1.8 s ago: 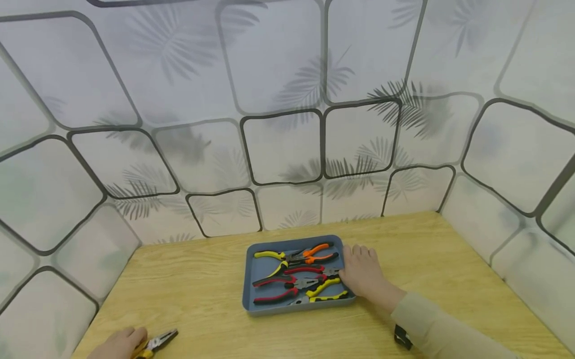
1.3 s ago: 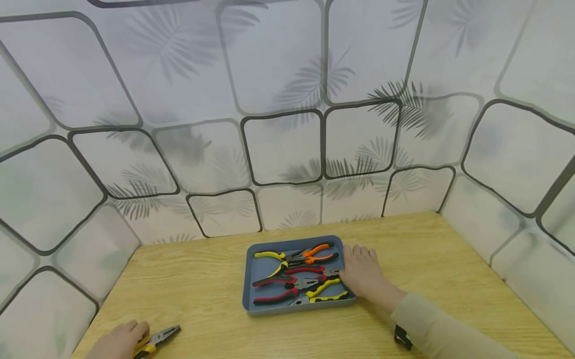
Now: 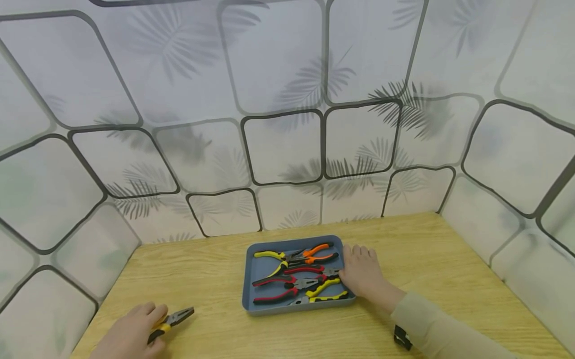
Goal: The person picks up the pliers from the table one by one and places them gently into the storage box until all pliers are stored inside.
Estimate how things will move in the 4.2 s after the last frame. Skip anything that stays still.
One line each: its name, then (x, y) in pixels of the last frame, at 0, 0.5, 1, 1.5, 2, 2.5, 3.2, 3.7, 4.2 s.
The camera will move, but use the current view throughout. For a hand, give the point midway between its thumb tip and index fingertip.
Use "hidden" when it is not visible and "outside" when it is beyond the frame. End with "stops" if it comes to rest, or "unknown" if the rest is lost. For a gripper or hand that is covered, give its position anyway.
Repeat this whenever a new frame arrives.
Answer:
yellow and black combination pliers: (164, 325) (173, 315) (180, 307) (187, 302) (196, 296) (205, 295) (218, 291) (228, 288) (237, 287)
left hand: (168, 329) (174, 321) (182, 314) (189, 307) (196, 301) (204, 300) (216, 296) (225, 293) (233, 290)

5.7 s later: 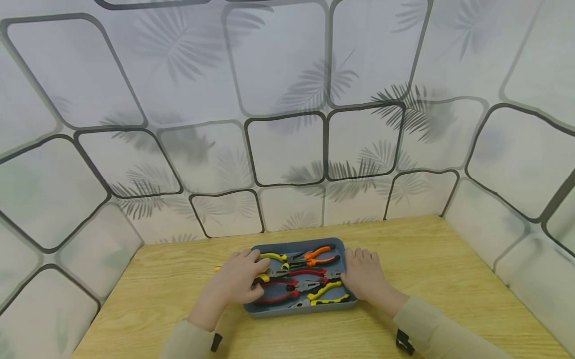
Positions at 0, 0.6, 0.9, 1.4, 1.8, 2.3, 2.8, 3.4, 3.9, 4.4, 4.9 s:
yellow and black combination pliers: (264, 276) (277, 273) (281, 274) (287, 274) (291, 275) (296, 277) (302, 277) (304, 277) (303, 277) (301, 276) hidden
left hand: (260, 279) (274, 274) (281, 271) (285, 275) (290, 275) (296, 276) (300, 278) (300, 277) (300, 276) (296, 274) unknown

